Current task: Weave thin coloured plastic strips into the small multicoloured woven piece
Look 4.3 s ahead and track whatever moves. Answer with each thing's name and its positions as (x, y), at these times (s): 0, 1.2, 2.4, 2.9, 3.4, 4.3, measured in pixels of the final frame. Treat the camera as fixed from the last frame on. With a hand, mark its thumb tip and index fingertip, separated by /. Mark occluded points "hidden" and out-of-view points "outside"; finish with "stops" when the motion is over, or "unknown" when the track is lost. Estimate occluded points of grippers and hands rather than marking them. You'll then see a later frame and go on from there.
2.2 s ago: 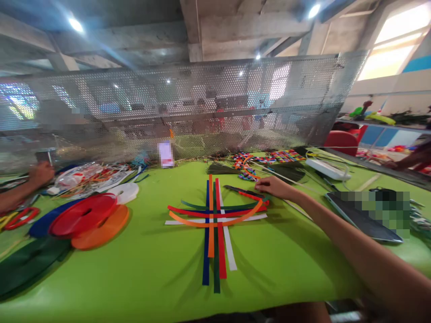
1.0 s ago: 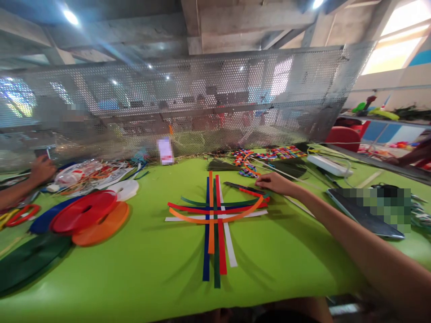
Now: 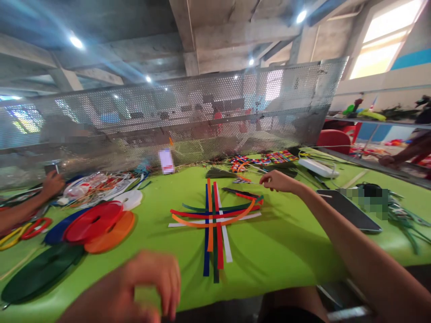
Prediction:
thin pale cream strip: hidden (240, 182) (239, 184) (238, 185) (238, 186) (235, 189)
left hand: outside (199, 175)/(198, 177) (194, 183)/(189, 179) (192, 182)/(188, 178) (192, 182)/(190, 179) (192, 189)/(190, 186)
right hand: (266, 185)/(260, 187) (223, 182)/(217, 183) (225, 183)/(219, 184) (224, 184)/(219, 185) (223, 184)/(218, 184) (224, 193)/(220, 191)

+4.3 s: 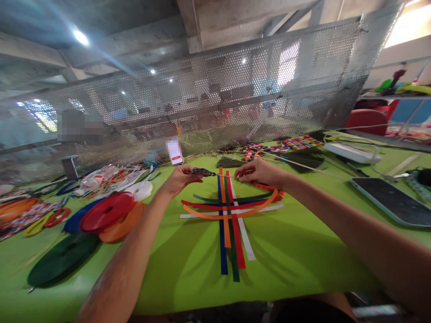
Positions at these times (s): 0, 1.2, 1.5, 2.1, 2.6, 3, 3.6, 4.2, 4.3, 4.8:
small multicoloured woven piece: (203, 172) (207, 180) (206, 171) (209, 165) (209, 164) (209, 165) (213, 168) (209, 165) stops
left hand: (202, 178)/(200, 175) (208, 180)/(206, 178) (206, 174)/(204, 172) (206, 168)/(205, 169) (206, 166)/(204, 168) (207, 167)/(205, 169) (212, 170)/(210, 172) (206, 166)/(203, 168) stops
right hand: (238, 182)/(233, 179) (242, 184)/(237, 181) (239, 181)/(235, 178) (239, 177)/(236, 175) (241, 175)/(236, 174) (242, 176)/(237, 174) (239, 176)/(233, 176) (242, 172)/(236, 174) stops

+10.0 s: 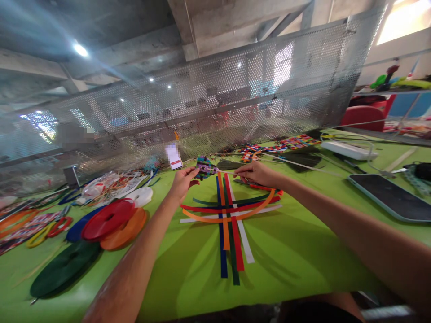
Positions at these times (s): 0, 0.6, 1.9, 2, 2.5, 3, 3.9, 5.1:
small multicoloured woven piece: (205, 168) (205, 168) (206, 168) (206, 168) (204, 168) (207, 167) (209, 168) (230, 170)
thin pale cream strip: (252, 174) (252, 174) (253, 175) (253, 175) (251, 175) (251, 175) (254, 173) (281, 174)
left hand: (203, 169)/(201, 170) (202, 168)/(200, 169) (205, 172)/(203, 172) (205, 172)/(203, 172) (203, 170)/(201, 171) (206, 170)/(203, 170) (205, 174)/(202, 172) (232, 179)/(227, 178)
right hand: (239, 175)/(234, 180) (242, 176)/(233, 179) (237, 177)/(232, 177) (237, 178)/(232, 177) (233, 176)/(232, 181) (233, 175)/(230, 177) (236, 173)/(234, 175) (226, 174)/(234, 174)

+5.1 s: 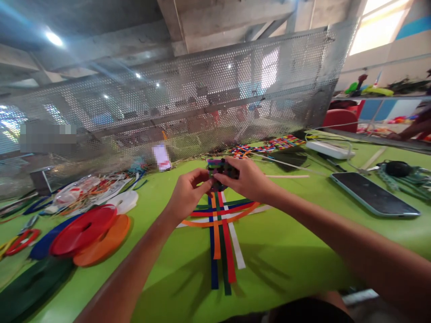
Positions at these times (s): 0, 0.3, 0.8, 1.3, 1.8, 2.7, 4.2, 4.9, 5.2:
right hand: (215, 176)/(225, 176) (215, 178)/(222, 179) (217, 177)/(223, 179) (219, 177)/(227, 180) (220, 177)/(218, 173) (228, 173)/(219, 158) (219, 176)/(231, 177) (219, 177)/(225, 177) (219, 176)/(229, 176)

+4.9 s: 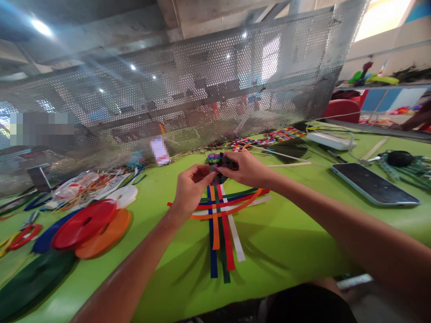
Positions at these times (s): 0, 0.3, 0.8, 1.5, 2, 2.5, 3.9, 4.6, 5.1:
small multicoloured woven piece: (218, 166) (218, 166) (216, 171) (216, 175) (217, 175) (218, 177) stops
thin pale cream strip: (271, 166) (274, 164) (260, 167) (265, 164) (267, 165) (270, 166) (270, 165) stops
left hand: (220, 174)/(212, 171) (220, 174)/(211, 171) (212, 174)/(214, 172) (216, 181)/(215, 179) (220, 181)/(218, 178) (220, 182)/(218, 179) (221, 182)/(220, 178) (221, 182)/(219, 180) (220, 185)/(219, 183)
right hand: (217, 169)/(224, 170) (217, 168)/(228, 169) (217, 174)/(227, 174) (219, 178)/(230, 177) (221, 178)/(229, 177) (222, 179)/(229, 178) (222, 177)/(231, 178) (223, 177)/(231, 177) (225, 175)/(230, 176)

